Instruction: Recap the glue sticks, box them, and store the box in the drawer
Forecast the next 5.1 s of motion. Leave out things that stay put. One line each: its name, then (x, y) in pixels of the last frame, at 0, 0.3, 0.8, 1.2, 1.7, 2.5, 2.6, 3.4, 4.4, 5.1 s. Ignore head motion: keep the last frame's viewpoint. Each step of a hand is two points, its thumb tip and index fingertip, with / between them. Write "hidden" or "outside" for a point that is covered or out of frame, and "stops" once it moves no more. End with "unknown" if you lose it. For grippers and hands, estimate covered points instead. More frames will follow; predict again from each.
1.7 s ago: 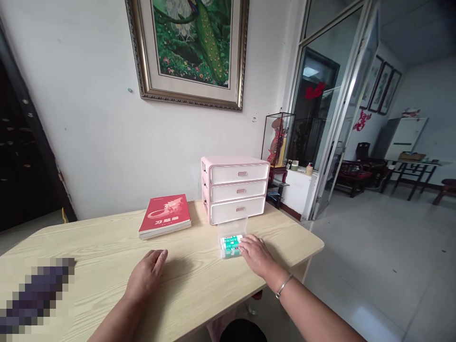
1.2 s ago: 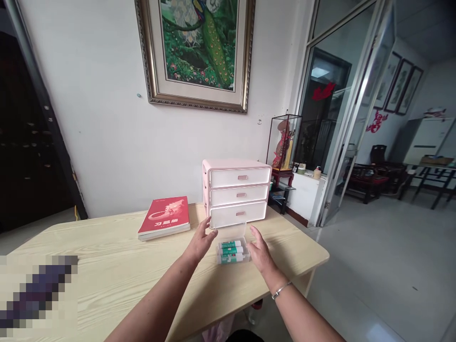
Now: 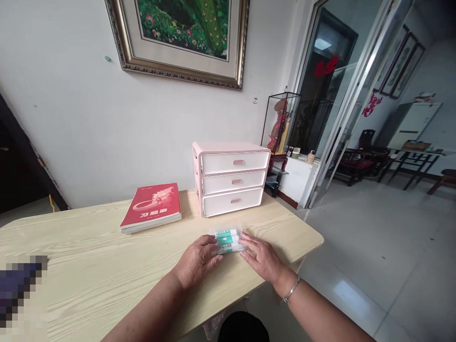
clear plastic hinged box: (227, 241) (228, 241) (227, 239) (228, 240) (232, 239) (207, 249) (204, 249) (210, 213) (232, 207) (234, 208)
white drawer with pink handle: (234, 201) (234, 201) (234, 201) (234, 201) (234, 201) (234, 201) (234, 202) (244, 219) stops
green and white glue stick: (226, 235) (226, 234) (226, 234) (226, 233) (229, 232) (201, 244) (199, 245) (202, 210) hidden hidden
green and white glue stick: (227, 240) (227, 241) (228, 241) (227, 239) (230, 239) (204, 251) (201, 251) (205, 216) hidden hidden
green and white glue stick: (228, 247) (228, 247) (228, 246) (228, 246) (231, 245) (207, 256) (204, 257) (208, 222) hidden hidden
left hand: (220, 255)/(223, 250) (221, 250)/(223, 251) (221, 251)/(223, 250) (221, 252)/(221, 247) (229, 254)/(231, 227) (200, 265)/(204, 238) (196, 264)/(201, 237) (211, 224)/(205, 203) (233, 213)/(235, 203) (228, 200)/(227, 200)
right hand: (244, 252)/(238, 241) (243, 248)/(237, 241) (241, 248)/(235, 241) (242, 247)/(236, 240) (251, 237)/(246, 231) (237, 198)/(233, 205) (235, 195)/(232, 202) (246, 214)/(242, 220) stops

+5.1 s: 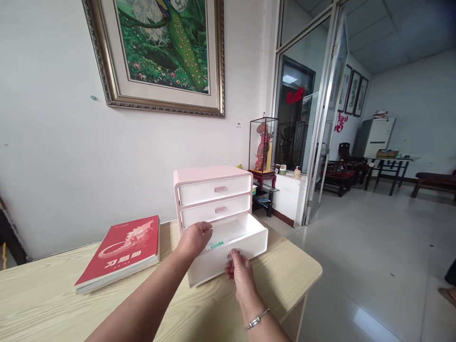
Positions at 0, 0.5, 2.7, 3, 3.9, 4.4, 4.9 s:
white drawer with pink handle: (231, 256) (229, 256) (216, 232) stops
left hand: (210, 233)/(211, 232) (136, 314)/(140, 317) (111, 306)/(113, 313) (69, 293)/(82, 270) outside outside outside
right hand: (233, 249)/(230, 257) (232, 246)/(230, 254) (170, 265)/(171, 269) (119, 271)/(128, 252) (76, 245)/(104, 199) (85, 244)/(112, 197) (91, 241)/(117, 197)

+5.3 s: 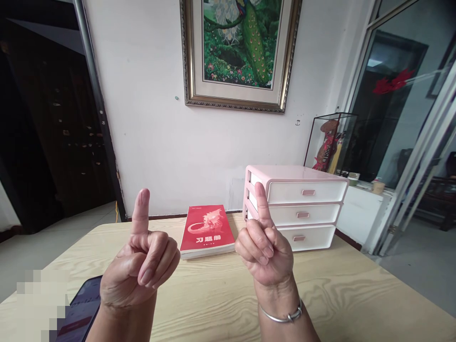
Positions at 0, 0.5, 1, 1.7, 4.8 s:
left hand: (157, 260)/(148, 192) (156, 261)/(149, 193) (157, 260)/(150, 193) (157, 260)/(151, 193) (260, 323)/(267, 334)
right hand: (272, 226)/(256, 186) (269, 228)/(257, 186) (269, 228)/(255, 187) (269, 226)/(256, 187) (331, 249)/(329, 251)

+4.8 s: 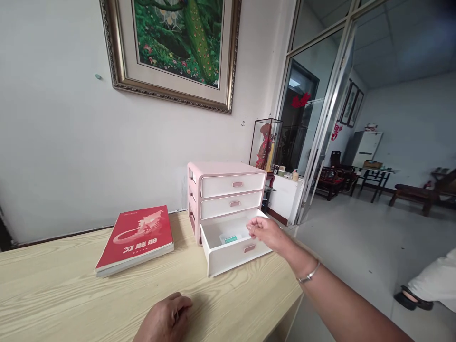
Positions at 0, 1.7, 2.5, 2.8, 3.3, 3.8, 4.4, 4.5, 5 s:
clear plastic hinged box: (233, 237) (241, 218) (145, 324) (145, 324) (145, 324) (145, 324) (146, 334) (151, 328) (149, 324)
white drawer with pink handle: (247, 250) (247, 250) (247, 250) (247, 250) (233, 227) stops
green and white glue stick: hidden (240, 213) (145, 310) (145, 310) (145, 310) (145, 310) (144, 321) (149, 315) (147, 313)
green and white glue stick: hidden (240, 219) (142, 325) (142, 325) (142, 325) (142, 325) (145, 335) (149, 330) (145, 329)
green and white glue stick: hidden (239, 226) (140, 340) (140, 340) (140, 340) (140, 340) outside outside outside
left hand: (187, 309)/(193, 316) (167, 284)/(173, 274) (127, 276)/(135, 279) (129, 275)/(135, 280) (132, 275)/(138, 280) (135, 281)/(140, 279) outside/(138, 316) outside/(139, 316) outside/(147, 317)
right hand: (247, 227)/(247, 229) (246, 225)/(241, 207) (193, 290)/(192, 287) (241, 253)/(246, 255) (229, 230)/(232, 231) (222, 252)/(221, 247) (173, 334)/(166, 313) (173, 330)/(166, 312) (171, 332)/(159, 311)

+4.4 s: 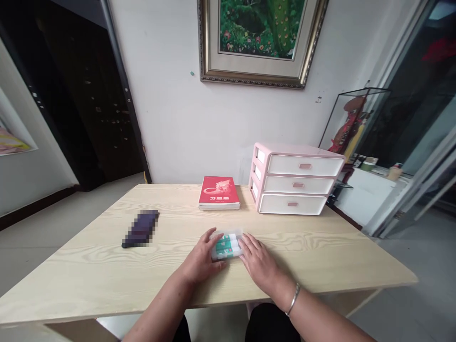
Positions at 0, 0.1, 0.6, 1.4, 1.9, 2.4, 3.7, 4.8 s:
left hand: (222, 263)/(223, 234) (222, 261)/(224, 234) (225, 258)/(227, 237) (227, 259)/(227, 238) (221, 259)/(228, 245) (232, 258)/(232, 241) (222, 250)/(224, 240) (215, 225)/(218, 220)
right hand: (242, 254)/(238, 241) (242, 252)/(237, 240) (240, 253)/(233, 239) (237, 251)/(231, 240) (240, 256)/(233, 238) (240, 255)/(229, 242) (245, 246)/(237, 240) (226, 244)/(230, 238)

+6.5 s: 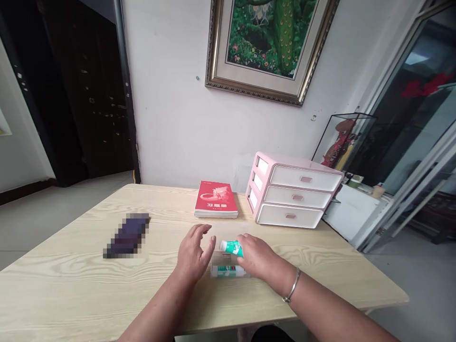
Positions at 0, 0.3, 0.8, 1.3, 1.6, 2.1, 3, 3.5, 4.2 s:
clear plastic hinged box: (229, 264) (231, 263) (234, 262) (279, 251) (289, 250) stops
green and white glue stick: (232, 245) (220, 259) (215, 245) (212, 236) (214, 234) (216, 231) (216, 228) (226, 230) (226, 235)
green and white glue stick: (232, 250) (221, 267) (219, 253) (218, 242) (219, 239) (218, 233) (230, 236) stops
green and white glue stick: (225, 271) (228, 271) (231, 271) (275, 256) (281, 237) (218, 242) (232, 243) stops
left hand: (212, 236)/(212, 227) (217, 276)/(227, 238) unknown
right hand: (242, 256)/(238, 248) (229, 270)/(220, 252) (237, 279)/(236, 270) (282, 266)/(276, 258) (281, 245)/(280, 245) (221, 251)/(217, 243) (231, 222)/(227, 226) (232, 219)/(228, 228) (234, 223)/(228, 224)

